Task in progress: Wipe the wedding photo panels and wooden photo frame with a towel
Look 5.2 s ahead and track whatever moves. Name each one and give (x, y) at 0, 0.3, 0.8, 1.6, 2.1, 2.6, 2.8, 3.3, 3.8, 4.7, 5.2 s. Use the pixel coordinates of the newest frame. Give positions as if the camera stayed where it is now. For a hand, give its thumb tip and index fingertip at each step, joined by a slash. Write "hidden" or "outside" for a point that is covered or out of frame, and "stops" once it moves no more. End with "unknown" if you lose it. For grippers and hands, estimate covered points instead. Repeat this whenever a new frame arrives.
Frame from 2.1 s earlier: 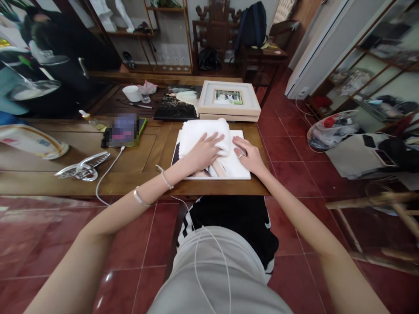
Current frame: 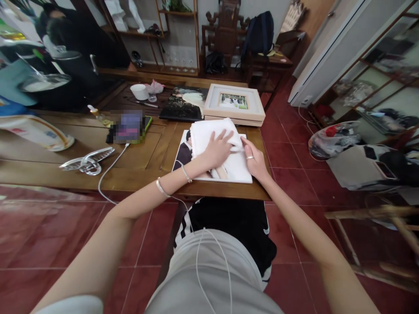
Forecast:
white folded towel: (215, 140) (219, 158) (205, 161) (170, 162) (179, 140) (186, 164) (191, 151) (190, 136) (192, 146) (191, 139) (191, 167)
left hand: (230, 152)/(232, 150) (232, 174)/(233, 176) (203, 180)/(217, 184) (173, 181)/(184, 186) (187, 151)/(195, 153) (188, 180)/(201, 184) (192, 166)/(202, 172) (197, 151)/(204, 154) (196, 161)/(206, 163) (200, 153)/(207, 155) (197, 183)/(205, 187)
right hand: (246, 145)/(239, 137) (251, 144)/(241, 137) (237, 153)/(232, 144) stops

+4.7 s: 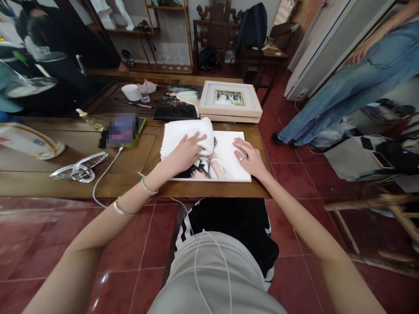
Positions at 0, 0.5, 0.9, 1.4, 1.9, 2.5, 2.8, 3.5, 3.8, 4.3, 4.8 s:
white folded towel: (187, 140) (188, 169) (187, 133) (198, 164) (197, 138) (207, 171) (199, 141) (207, 170) (205, 146) (226, 133) (194, 130)
left hand: (198, 153)/(205, 154) (196, 184)/(204, 188) (204, 145)/(205, 141) (207, 183)/(213, 182) (213, 154)/(216, 152) (216, 189)/(221, 189) (214, 156)/(216, 154) (217, 191)/(220, 189) (219, 160)/(222, 158) (243, 129)/(240, 135) (208, 134)/(204, 138)

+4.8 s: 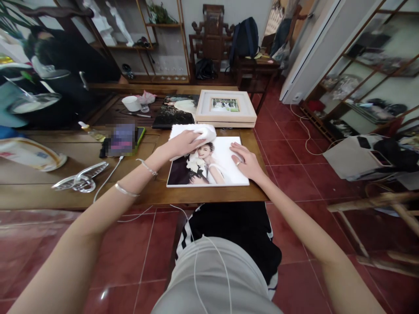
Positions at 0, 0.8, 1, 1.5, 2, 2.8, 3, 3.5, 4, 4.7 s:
white folded towel: (192, 137) (183, 180) (172, 160) (163, 184) (175, 141) (183, 151) (179, 136) (194, 179) (191, 143) (196, 148)
left hand: (205, 140)/(202, 144) (187, 203)/(187, 208) (182, 176)/(184, 179) (174, 203)/(173, 210) (189, 150)/(190, 151) (194, 164)/(196, 165) (196, 147)/(196, 146) (201, 200)/(207, 202) (208, 153)/(210, 152) (212, 160)/(215, 159)

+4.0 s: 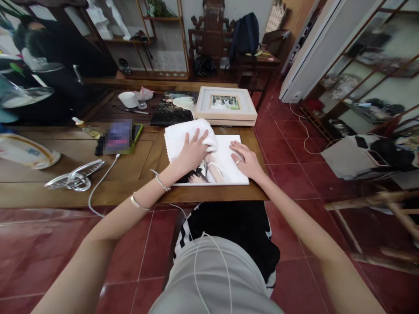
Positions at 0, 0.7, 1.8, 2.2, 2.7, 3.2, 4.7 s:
white folded towel: (190, 141) (195, 146) (210, 149) (208, 184) (216, 129) (221, 135) (178, 136)
left hand: (207, 152)/(209, 150) (211, 158)/(215, 157) (225, 162)/(227, 160) (219, 200)/(222, 201) (219, 142)/(227, 142) (234, 142)/(234, 144) (192, 144)/(194, 143)
right hand: (232, 155)/(227, 147) (232, 155)/(226, 147) (239, 148)/(231, 141) (235, 151)/(230, 146) (231, 158)/(229, 148) stops

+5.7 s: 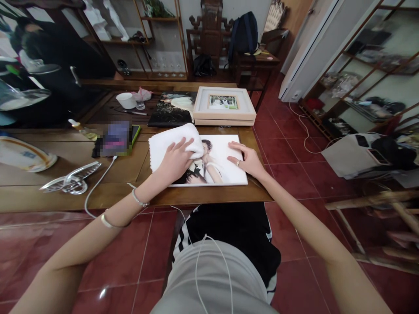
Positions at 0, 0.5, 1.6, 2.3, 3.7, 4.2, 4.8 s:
white folded towel: (175, 147) (175, 147) (174, 143) (174, 158) (186, 139) (189, 178) (189, 136)
left hand: (191, 158)/(194, 156) (191, 159)/(194, 158) (189, 153)/(191, 153) (188, 168)/(191, 168) (201, 150)/(205, 149) (198, 197)/(204, 197) (205, 147)/(206, 148)

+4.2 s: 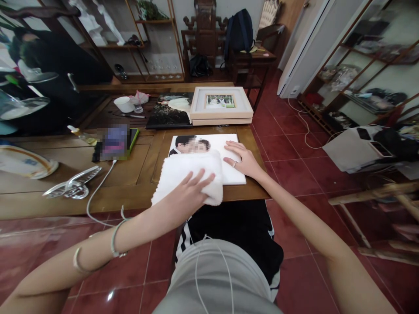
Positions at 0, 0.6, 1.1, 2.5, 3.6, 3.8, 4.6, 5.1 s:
white folded towel: (189, 178) (187, 136) (191, 177) (195, 143) (207, 138) (223, 138) (213, 159) (194, 172)
left hand: (199, 197)/(205, 197) (204, 147)/(205, 148) (201, 197)/(205, 198) (214, 151)/(214, 149) (225, 141)/(225, 141) (238, 142)/(239, 144) (227, 177)/(228, 177) (203, 192)/(210, 190)
right hand: (223, 159)/(221, 148) (224, 159)/(222, 148) (223, 159)/(221, 148) (228, 155)/(222, 148) (228, 156)/(222, 148) (228, 156)/(223, 149) (237, 145)/(230, 135) (227, 154)/(221, 146)

